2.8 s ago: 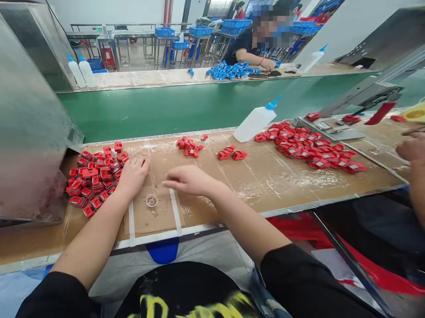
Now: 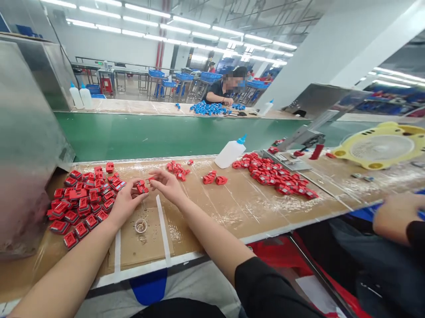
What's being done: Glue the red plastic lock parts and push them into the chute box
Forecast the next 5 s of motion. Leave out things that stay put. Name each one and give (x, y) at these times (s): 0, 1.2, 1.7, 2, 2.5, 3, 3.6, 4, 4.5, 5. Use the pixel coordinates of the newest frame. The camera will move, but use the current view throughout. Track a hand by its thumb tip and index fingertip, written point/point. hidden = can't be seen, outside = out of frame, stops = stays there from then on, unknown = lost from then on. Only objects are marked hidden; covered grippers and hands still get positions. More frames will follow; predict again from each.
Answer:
red plastic lock body: (141, 186) (144, 188) (147, 189) (145, 187) (151, 192) (156, 195) (187, 191) (219, 187) stops
red plastic lock body: hidden hidden hidden hidden hidden hidden (126, 183) (130, 186) (141, 188) (142, 192)
thin glue applicator stick: hidden hidden hidden hidden hidden hidden hidden hidden (146, 218) (154, 188)
left hand: (148, 193)/(144, 181) (149, 191)/(145, 181) (153, 196)/(150, 184) (152, 193)/(148, 182) (152, 198)/(148, 184) (155, 199)/(149, 189) (131, 186)/(126, 177) (131, 189)/(133, 184) (148, 194)/(144, 186) (148, 197)/(142, 188)
right hand: (151, 180)/(149, 176) (150, 192)/(144, 187) (146, 200)/(142, 180) (146, 197)/(141, 177) (148, 205)/(142, 182) (148, 208)/(145, 182) (183, 195)/(188, 188) (147, 207)/(158, 206) (149, 220)/(159, 219) (159, 184)/(168, 192)

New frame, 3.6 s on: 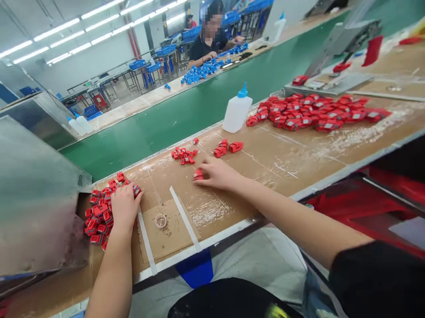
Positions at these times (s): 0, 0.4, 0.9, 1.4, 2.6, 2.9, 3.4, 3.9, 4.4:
red plastic lock body: (199, 175) (231, 159) stops
red plastic lock body: (136, 190) (141, 190) (150, 190) (153, 193) (153, 191) (152, 191) (149, 194) stops
thin glue applicator stick: hidden hidden (161, 215) (160, 186) (160, 188) (160, 188) hidden hidden hidden
left hand: (141, 191)/(135, 184) (143, 193)/(143, 188) (158, 193)/(153, 186) (160, 196)/(152, 189) (161, 195)/(152, 186) (160, 194)/(153, 183) (157, 194)/(152, 188) (158, 195)/(152, 191) (160, 196)/(156, 192)
right hand: (194, 181)/(198, 172) (157, 207)/(169, 201) (165, 217)/(173, 213) (163, 181)/(174, 185) (163, 185)/(174, 187) (164, 184)/(175, 186) (160, 184)/(170, 184) (171, 156)/(173, 158) (170, 162)/(170, 161)

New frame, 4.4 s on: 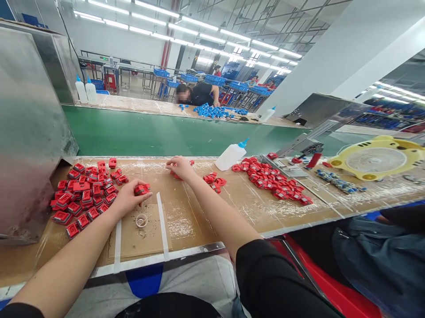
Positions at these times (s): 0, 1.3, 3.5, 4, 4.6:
red plastic lock body: (141, 189) (142, 186) (143, 199) (146, 187) (171, 192)
left hand: (152, 193)/(147, 188) (149, 188)/(140, 183) (148, 203)/(151, 190) (155, 193)/(152, 185) (134, 184)/(133, 174)
right hand: (166, 167)/(166, 167) (153, 186)/(146, 180) unknown

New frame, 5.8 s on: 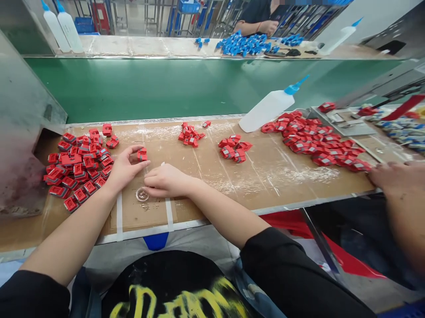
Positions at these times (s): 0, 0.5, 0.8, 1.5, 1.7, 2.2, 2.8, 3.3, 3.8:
red plastic lock body: (142, 155) (146, 160) (146, 161) (146, 160) (144, 159) (139, 164) (143, 164) (140, 160) (143, 160)
thin glue applicator stick: (144, 190) (155, 157) (153, 156) (152, 156) (152, 161) hidden hidden hidden hidden
small red plastic cap piece: hidden hidden hidden hidden hidden hidden hidden (173, 118) (154, 153)
left hand: (151, 162)/(145, 147) (153, 170)/(149, 155) (154, 171)/(149, 156) (153, 169)/(149, 155) (152, 168)/(147, 154) (148, 170)/(145, 159) (150, 172)/(149, 159) (150, 166)/(146, 152) (154, 167)/(148, 153)
right hand: (143, 190)/(156, 190) (160, 151)/(172, 161) (154, 152)/(167, 161) (156, 152)/(169, 160) (155, 157)/(170, 165) (121, 156)/(127, 157) (179, 124)/(181, 124) (172, 120)/(169, 118) (155, 151)/(156, 146)

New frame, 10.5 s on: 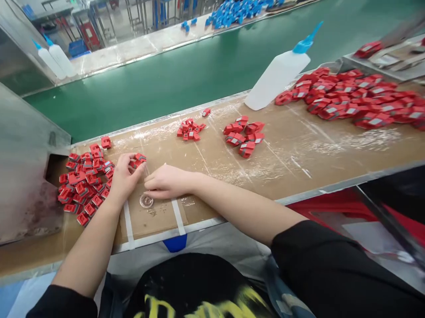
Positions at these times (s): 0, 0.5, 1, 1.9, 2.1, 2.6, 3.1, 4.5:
red plastic lock body: (137, 162) (144, 171) (144, 170) (141, 167) (140, 166) (134, 164) (140, 170) (146, 169)
thin glue applicator stick: (147, 193) (152, 175) (150, 169) (148, 197) hidden hidden hidden hidden
small red plastic cap piece: hidden hidden hidden hidden hidden (177, 132) (155, 151) (145, 164)
left hand: (143, 164)/(141, 158) (152, 175)/(149, 167) (153, 175)/(146, 166) (147, 169)/(146, 158) (149, 169)/(142, 158) (142, 167)/(139, 158) (150, 173)/(143, 157) (155, 175)/(153, 165)
right hand: (146, 196)/(159, 194) (154, 168)/(170, 172) (149, 164)/(164, 169) (147, 195)/(165, 192) (150, 170)/(161, 169) (180, 130)/(175, 128) (152, 157)/(152, 150) (144, 186)/(135, 159)

